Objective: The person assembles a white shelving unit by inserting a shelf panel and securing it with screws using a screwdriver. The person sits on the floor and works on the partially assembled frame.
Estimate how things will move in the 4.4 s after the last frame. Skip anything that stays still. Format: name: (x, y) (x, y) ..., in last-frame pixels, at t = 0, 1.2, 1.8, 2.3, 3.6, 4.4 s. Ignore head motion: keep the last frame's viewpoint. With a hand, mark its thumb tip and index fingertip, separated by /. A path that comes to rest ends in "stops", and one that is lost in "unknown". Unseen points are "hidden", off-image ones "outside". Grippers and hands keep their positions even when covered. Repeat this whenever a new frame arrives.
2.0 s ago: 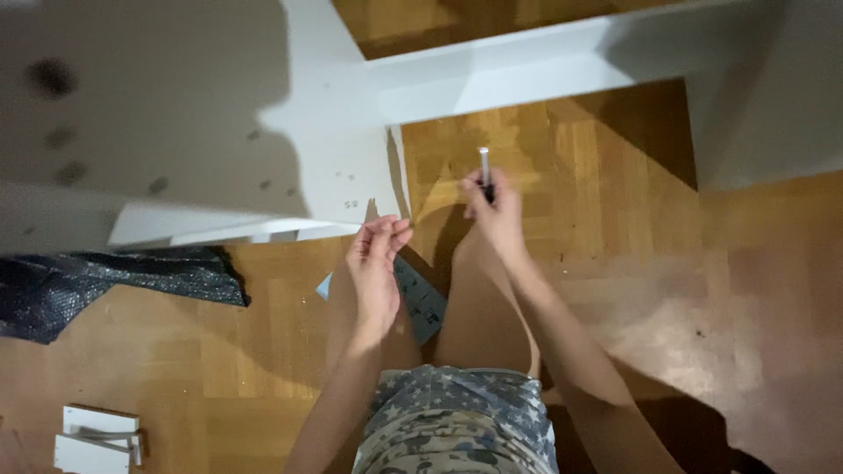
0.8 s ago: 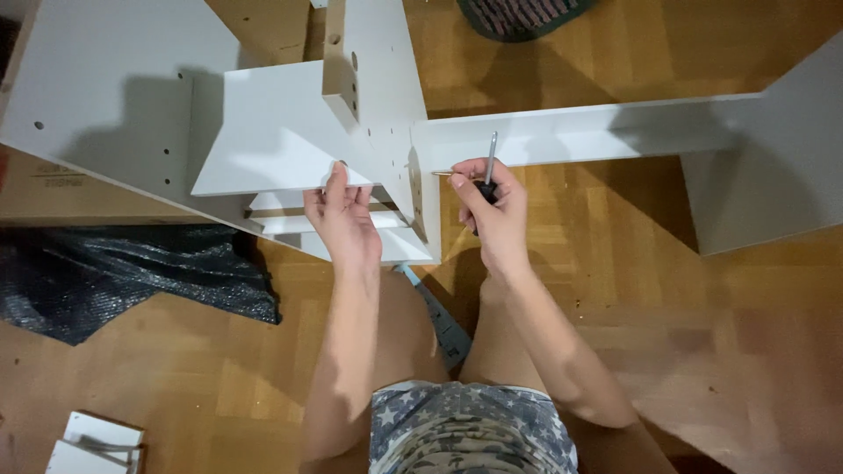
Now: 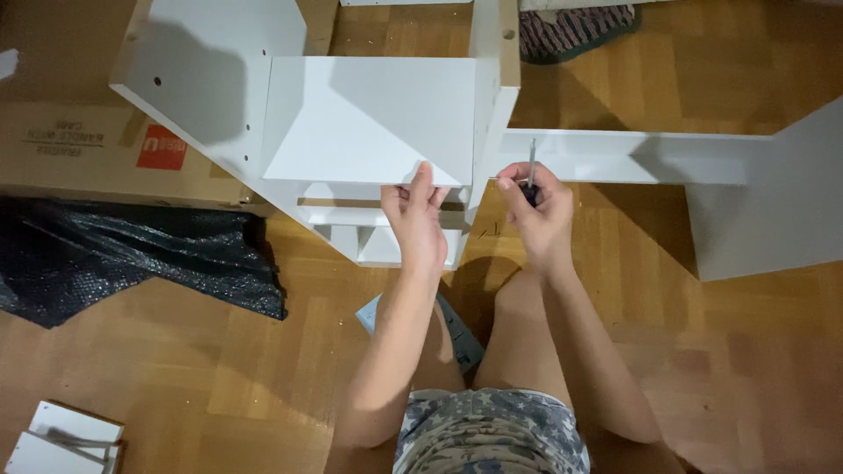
white shelf panel: (371, 121) (408, 135) (405, 143) (403, 145) (416, 129) (404, 166)
black-handled screwdriver: (531, 186) (548, 192) (548, 192) (550, 190) (586, 190) (587, 187)
left hand: (422, 166)/(415, 166) (438, 184)/(434, 187) (438, 180)/(435, 187) (439, 184)/(433, 186) (481, 183)/(467, 178) (469, 185)/(457, 178)
right hand: (504, 181)/(502, 179) (521, 186)/(525, 195) (519, 184)/(527, 191) (521, 185)/(532, 192) (555, 184)/(559, 189) (553, 180)/(555, 187)

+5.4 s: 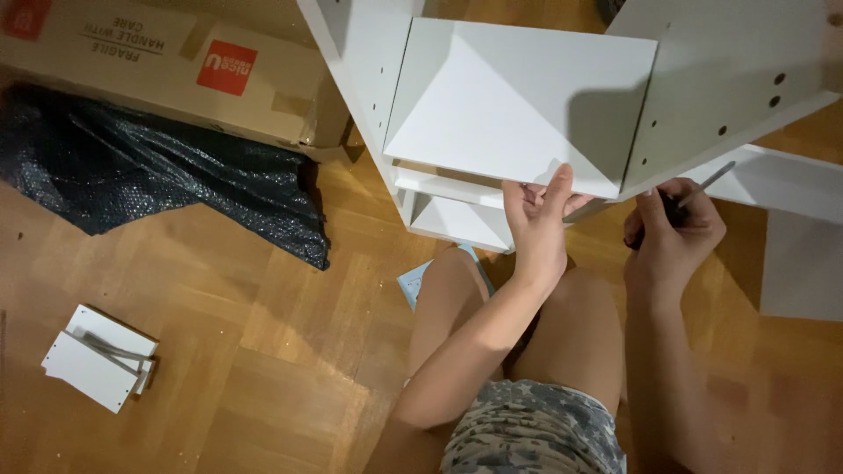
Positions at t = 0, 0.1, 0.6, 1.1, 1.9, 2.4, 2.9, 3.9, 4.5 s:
white shelf panel: (522, 103) (519, 103) (509, 99) (503, 98) (508, 80) (510, 73) (506, 73) (504, 116) (502, 114)
black-handled screwdriver: (680, 203) (678, 205) (675, 202) (675, 201) (713, 194) (714, 191) (701, 191) (662, 182) (659, 191)
left hand: (565, 170)/(549, 170) (566, 170)/(549, 162) (567, 172)/(548, 169) (566, 169)/(547, 166) (579, 145)/(555, 141) (578, 141)/(556, 127) (574, 139)/(549, 133) (495, 157)/(486, 169) (515, 160)/(499, 159)
right hand: (646, 183)/(649, 191) (645, 185)/(648, 191) (644, 186)/(643, 191) (641, 183)/(641, 186) (674, 171)/(679, 177) (675, 166)/(681, 173) (662, 170)/(663, 178) (627, 170)/(626, 173) (619, 176)/(631, 182)

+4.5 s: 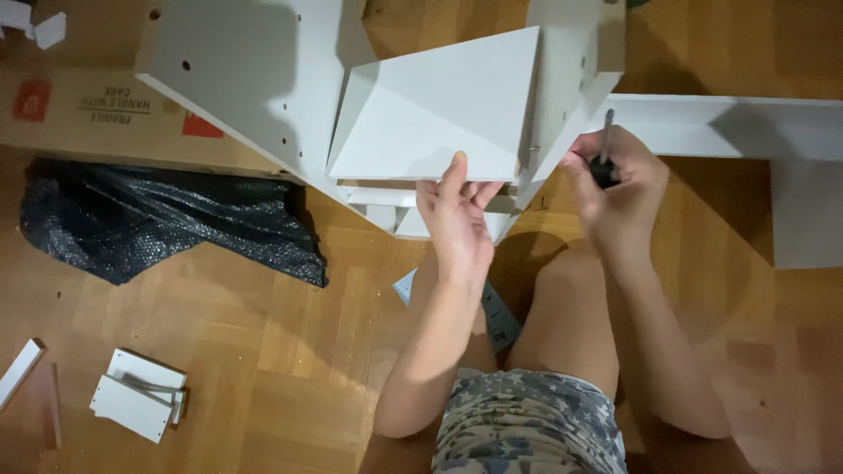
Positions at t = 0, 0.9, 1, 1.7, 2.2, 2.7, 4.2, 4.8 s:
white shelf panel: (439, 112) (429, 110) (423, 106) (427, 94) (435, 89) (447, 92) (434, 92) (427, 110)
black-handled screwdriver: (603, 161) (602, 160) (605, 160) (629, 158) (638, 156) (648, 162) (591, 191) (586, 188)
left hand: (458, 155)/(449, 155) (467, 156)/(457, 153) (472, 156)/(456, 146) (494, 151)/(468, 134) (506, 145)/(480, 133) (519, 145)/(496, 133) (503, 156)/(470, 125) (497, 152)/(468, 123)
right hand: (562, 152)/(574, 157) (565, 153)/(573, 155) (569, 150)/(578, 152) (588, 144)/(594, 153) (598, 144)/(602, 149) (612, 145)/(611, 153) (575, 166)/(584, 140) (573, 163)/(579, 139)

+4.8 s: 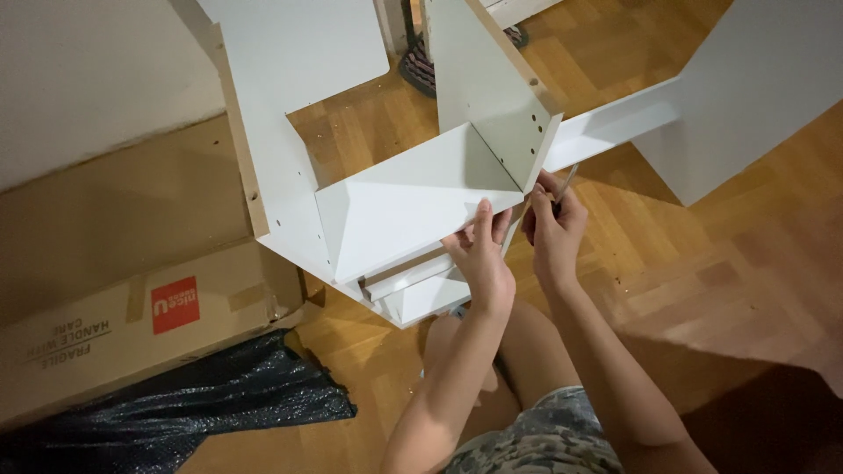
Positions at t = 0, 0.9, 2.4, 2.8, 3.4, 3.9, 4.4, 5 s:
white shelf panel: (412, 199) (402, 208) (428, 188) (420, 143) (417, 146) (417, 143) (420, 142) (420, 158)
black-handled screwdriver: (556, 201) (593, 181) (549, 261) (522, 236) (533, 220) (559, 223) (572, 213) (585, 158)
left hand: (484, 204)/(444, 195) (466, 222)/(443, 216) (500, 191)/(481, 190) (493, 159)/(482, 160) (487, 161)/(467, 169) (486, 165)/(468, 168) (487, 163)/(476, 173) (480, 172)/(468, 181)
right hand: (538, 189)/(531, 172) (564, 170)/(562, 173) (532, 257)/(527, 263) (508, 227)/(502, 232) (517, 213)/(510, 216) (539, 220)/(528, 220) (554, 205)/(541, 205) (567, 144)/(568, 149)

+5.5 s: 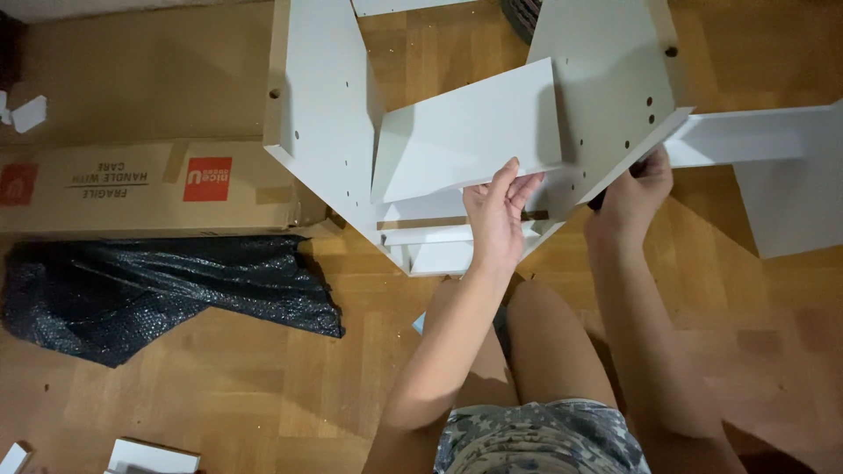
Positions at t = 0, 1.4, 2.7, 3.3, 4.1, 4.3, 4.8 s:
white shelf panel: (469, 134) (468, 137) (468, 137) (465, 135) (455, 134) (448, 120) (450, 119)
black-handled screwdriver: (635, 170) (621, 172) (623, 171) (622, 171) (620, 188) stops
left hand: (513, 161)/(509, 155) (500, 171)/(496, 172) (503, 175)/(495, 179) (504, 174)/(488, 197) (514, 169)/(493, 161) (519, 168)/(496, 160) (520, 165)/(498, 155)
right hand: (607, 143)/(618, 137) (582, 156)/(589, 160) (582, 155)/(590, 164) (582, 153)/(591, 167) (589, 162)/(589, 162) stops

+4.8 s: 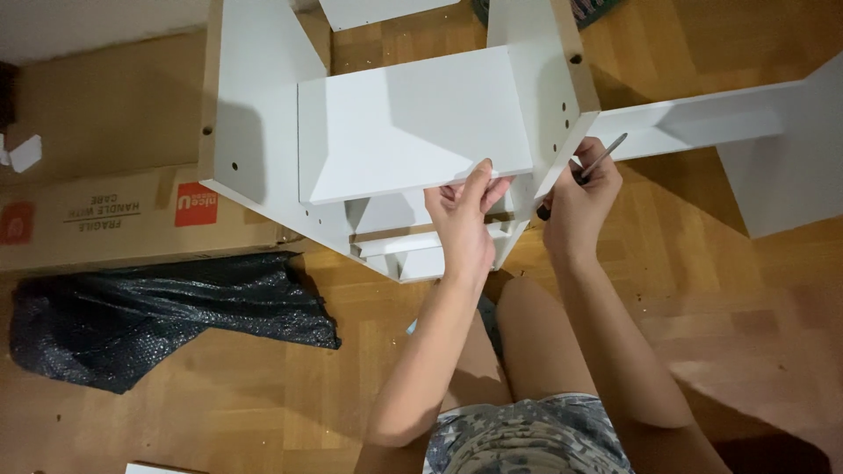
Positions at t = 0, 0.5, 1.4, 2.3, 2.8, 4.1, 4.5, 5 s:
white shelf panel: (412, 125) (388, 129) (379, 141) stops
black-handled screwdriver: (582, 175) (570, 174) (570, 154) (576, 139) (570, 142) (564, 148) (568, 142) (566, 141)
left hand: (484, 164)/(465, 156) (456, 171)/(433, 166) (438, 181)/(420, 181) stops
right hand: (556, 149)/(554, 148) (567, 161)/(554, 149) (571, 162)/(567, 149) (579, 149)/(576, 126) (578, 148)/(583, 133) (565, 153)/(567, 161) (564, 156)/(576, 130) (563, 160)/(574, 136)

